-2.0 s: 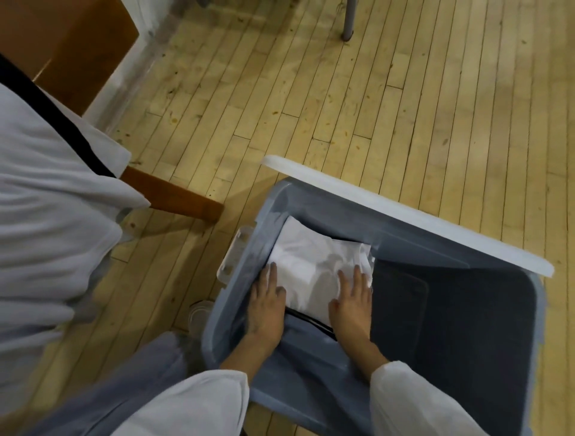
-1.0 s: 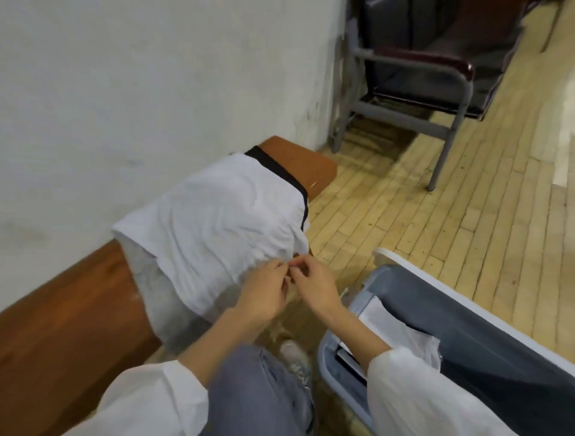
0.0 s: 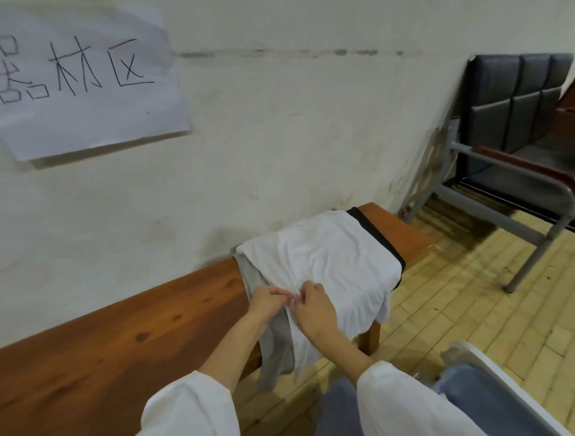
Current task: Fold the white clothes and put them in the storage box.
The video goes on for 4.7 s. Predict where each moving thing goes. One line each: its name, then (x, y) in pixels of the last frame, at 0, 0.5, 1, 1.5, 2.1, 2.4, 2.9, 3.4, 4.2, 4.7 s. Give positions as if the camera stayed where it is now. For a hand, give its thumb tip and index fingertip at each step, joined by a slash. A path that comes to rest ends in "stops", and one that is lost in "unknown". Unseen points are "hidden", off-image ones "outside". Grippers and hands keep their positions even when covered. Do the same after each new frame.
white tank top: (325, 270) (322, 274) (256, 317) (198, 353) (155, 373) (123, 393) (156, 371) (148, 376) (131, 388) (131, 388)
right hand: (296, 292)/(299, 294) (273, 274)/(274, 283) (134, 404)/(134, 400) (92, 391)/(89, 393) (152, 338)/(173, 302) (117, 342)/(138, 305) (174, 321)/(204, 287) (167, 318)/(195, 283) (178, 339)/(175, 328) (221, 414)/(227, 409)

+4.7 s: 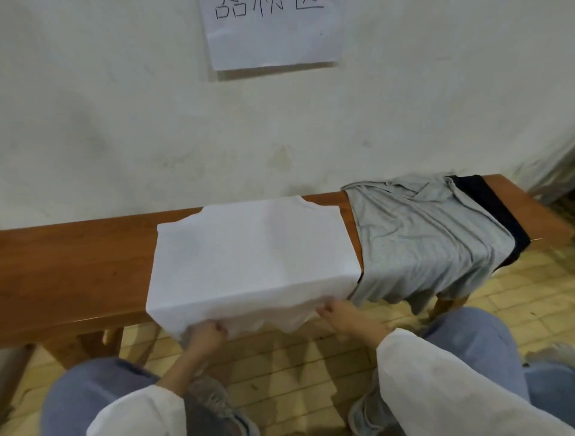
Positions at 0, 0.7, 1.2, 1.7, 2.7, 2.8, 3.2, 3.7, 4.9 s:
white tank top: (256, 265) (258, 270) (257, 272) (261, 289) (256, 251) (256, 248) (259, 253) (262, 251) (260, 257)
left hand: (222, 325)/(224, 333) (202, 343)/(194, 347) (195, 359)/(192, 365) (186, 320)/(183, 320) (119, 225)/(123, 230) (112, 226)/(116, 230) (148, 217)/(151, 230) (212, 248)/(201, 231) (189, 309)/(190, 310)
right hand: (317, 306)/(319, 307) (330, 317)/(334, 308) (333, 310)/(338, 318) (339, 285)/(339, 285) (363, 203)/(362, 209) (370, 197)/(368, 204) (343, 201)/(346, 211) (302, 232)/(318, 216) (336, 272)/(334, 278)

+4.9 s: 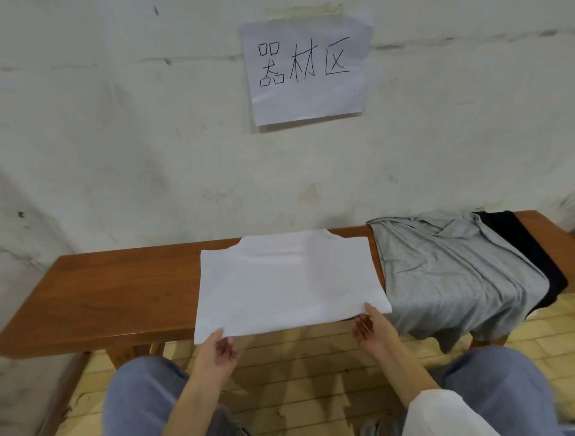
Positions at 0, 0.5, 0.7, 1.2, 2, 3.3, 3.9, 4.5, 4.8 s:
white tank top: (289, 286) (291, 282) (291, 277) (292, 296) (286, 273) (289, 273) (286, 280) (293, 281) (290, 284)
left hand: (227, 329)/(228, 330) (215, 314)/(222, 317) (193, 303)/(197, 308) (150, 299)/(160, 289) (194, 229)/(204, 234) (232, 230)/(228, 224) (271, 258)/(259, 244) (294, 266)/(298, 246) (284, 277)/(271, 266)
right hand: (359, 304)/(357, 309) (358, 295)/(361, 296) (380, 279)/(382, 280) (433, 272)/(427, 275) (352, 214)/(344, 224) (342, 230)/(346, 222) (297, 254)/(305, 234) (301, 270)/(321, 249) (293, 276)/(290, 250)

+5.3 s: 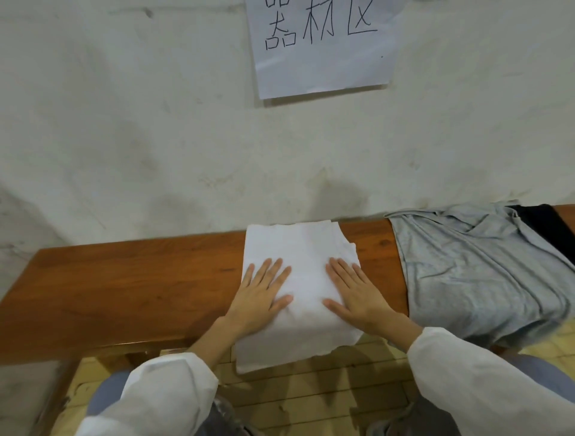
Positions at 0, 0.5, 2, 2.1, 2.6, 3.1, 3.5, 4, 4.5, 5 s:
white tank top: (300, 292) (299, 293) (314, 270) (315, 274) (311, 278) (304, 274) (300, 275) (310, 285) stops
left hand: (290, 294)/(288, 263) (286, 354)/(280, 299) (264, 298)/(290, 277) (269, 314)/(292, 284) (259, 251)/(258, 253) (247, 247)/(243, 248) (252, 258)/(243, 259) (264, 308)/(256, 288) (309, 295)/(295, 280) (256, 292)/(237, 303)
right hand: (325, 297)/(328, 261) (330, 340)/(323, 289) (354, 292)/(341, 278) (363, 305)/(345, 281) (346, 240)/(349, 234) (334, 222)/(337, 221) (329, 245)/(329, 229) (344, 302)/(347, 267) (333, 298)/(341, 264) (357, 286)/(379, 276)

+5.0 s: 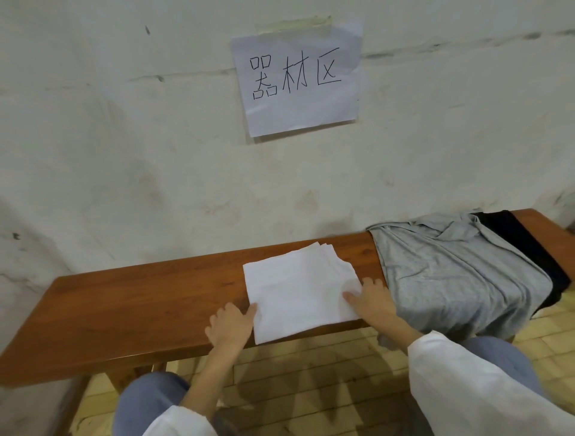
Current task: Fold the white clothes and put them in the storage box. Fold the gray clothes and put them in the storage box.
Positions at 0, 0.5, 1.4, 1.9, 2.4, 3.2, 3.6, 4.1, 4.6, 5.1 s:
white tank top: (301, 292) (297, 291) outside outside outside outside outside outside hidden hidden
gray tank top: (454, 274) (454, 274) (454, 274) (454, 274) (454, 274) (454, 274) (454, 274) (454, 274) (443, 267) (444, 271)
left hand: (254, 300)/(238, 312) (267, 311)/(264, 308) (508, 333)/(532, 327) outside outside outside outside (509, 303)/(524, 299) (397, 265)/(396, 260) (386, 272)/(384, 274)
right hand: (344, 289)/(363, 280) (336, 288)/(346, 285) outside outside outside outside outside (521, 308)/(512, 298) (423, 275)/(428, 268) (399, 287)/(402, 282)

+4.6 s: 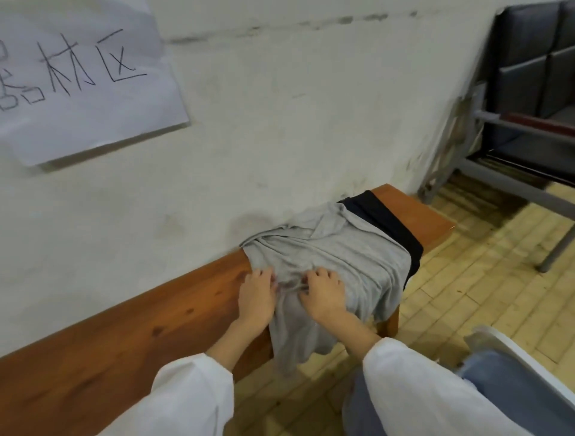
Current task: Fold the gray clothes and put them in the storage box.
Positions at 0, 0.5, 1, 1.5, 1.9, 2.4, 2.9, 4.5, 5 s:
gray tank top: (323, 265) (325, 272) (211, 347) (177, 368) (167, 362) (163, 367) (173, 370) (182, 363) hidden
left hand: (275, 281)/(274, 275) (258, 300)/(256, 304) (107, 387)/(103, 342) (103, 367)/(109, 352) (83, 321)/(63, 311) (60, 338)/(30, 339) (72, 378)/(46, 363) outside unknown
right hand: (301, 287)/(306, 275) (274, 314)/(271, 313) (193, 332)/(205, 321) (168, 342)/(180, 334) (157, 311)/(176, 276) (160, 307)/(187, 270) (194, 332)/(217, 299) (269, 397)/(280, 372) unknown

